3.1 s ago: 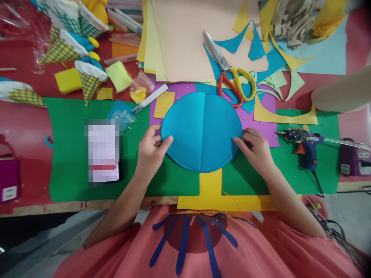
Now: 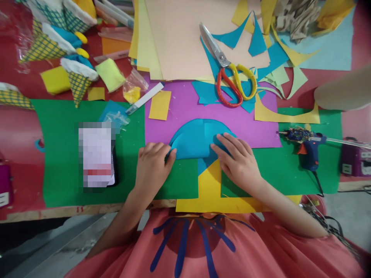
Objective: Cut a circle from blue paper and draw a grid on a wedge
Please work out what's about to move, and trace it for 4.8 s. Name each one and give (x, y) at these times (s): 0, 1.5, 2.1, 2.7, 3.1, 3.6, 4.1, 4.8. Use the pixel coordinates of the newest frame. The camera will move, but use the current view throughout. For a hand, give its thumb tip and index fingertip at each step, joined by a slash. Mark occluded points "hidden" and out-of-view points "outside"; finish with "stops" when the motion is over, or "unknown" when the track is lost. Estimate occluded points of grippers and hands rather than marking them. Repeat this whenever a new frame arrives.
blue paper circle: (202, 141) (200, 151) (202, 147) (201, 153) (202, 153) (202, 153) (202, 153) (203, 156)
left hand: (176, 149)/(170, 158) (190, 145)/(193, 132) (192, 136)/(193, 132) (196, 140)/(199, 133) (198, 140)/(201, 132) (197, 140)/(201, 132) (197, 139)/(201, 132) (199, 141)/(203, 135)
right hand: (219, 156)/(210, 146) (203, 166)/(202, 145) (210, 132)/(206, 123) (204, 136)/(204, 141) (204, 136)/(205, 140) (204, 137)/(203, 139) stops

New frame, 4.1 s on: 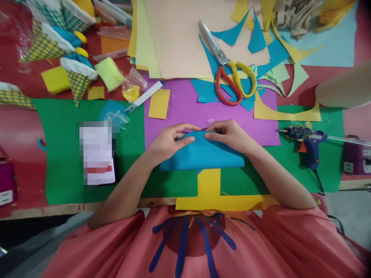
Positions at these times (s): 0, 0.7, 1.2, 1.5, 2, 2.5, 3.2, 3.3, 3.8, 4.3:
blue paper circle: (201, 151) (202, 154) (202, 154) (199, 131) (192, 116) (195, 115) (203, 119) (205, 121) stops
left hand: (196, 138)/(201, 131) (198, 140)/(203, 134) (198, 140)/(202, 132) (142, 99)/(167, 103) (187, 124)/(182, 109) (183, 118)/(175, 130) (185, 121)/(181, 128) (189, 123)/(182, 130) (191, 126)/(191, 125) (190, 127)/(188, 114)
right hand: (203, 136)/(204, 139) (202, 137)/(204, 139) (203, 136)/(205, 139) (217, 115)/(220, 120) (212, 120)/(216, 125) (215, 119)/(221, 123) (221, 122)/(228, 127) (222, 125)/(229, 129) stops

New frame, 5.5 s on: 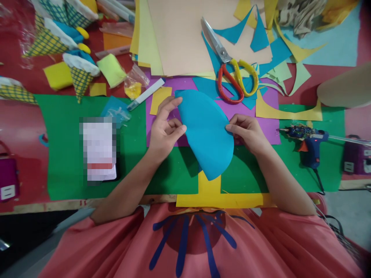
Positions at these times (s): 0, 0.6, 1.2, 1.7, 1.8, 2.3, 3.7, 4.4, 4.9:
blue paper circle: (208, 131) (209, 118) (210, 112) (212, 108) (212, 108) (213, 104) (222, 94) (221, 94) (215, 100)
left hand: (188, 126)/(181, 99) (193, 123)/(187, 133) (191, 124)/(186, 134) (192, 125)/(187, 135) (191, 125)/(187, 134) (192, 126)/(190, 133) (192, 123)/(186, 131) (194, 127)/(186, 138) (195, 126)/(184, 141)
right hand: (223, 126)/(231, 129) (226, 121)/(232, 126) (229, 120)/(235, 126) (231, 119)/(237, 124) (231, 118)/(237, 124) (232, 117)/(238, 122) (240, 109)/(245, 116) (240, 109)/(244, 116) (236, 114)/(239, 120)

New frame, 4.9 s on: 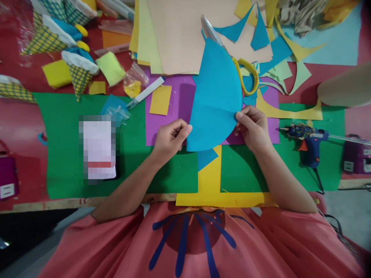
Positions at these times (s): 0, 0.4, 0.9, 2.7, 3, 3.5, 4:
blue paper circle: (215, 99) (219, 96) (222, 92) (203, 78) (200, 62) (202, 108) (202, 101)
right hand: (236, 113)/(239, 118) (240, 108)/(243, 117) (242, 107)/(245, 116) (229, 122)/(235, 125) (232, 116)/(238, 124) (229, 122)/(228, 114) (239, 110)/(239, 116)

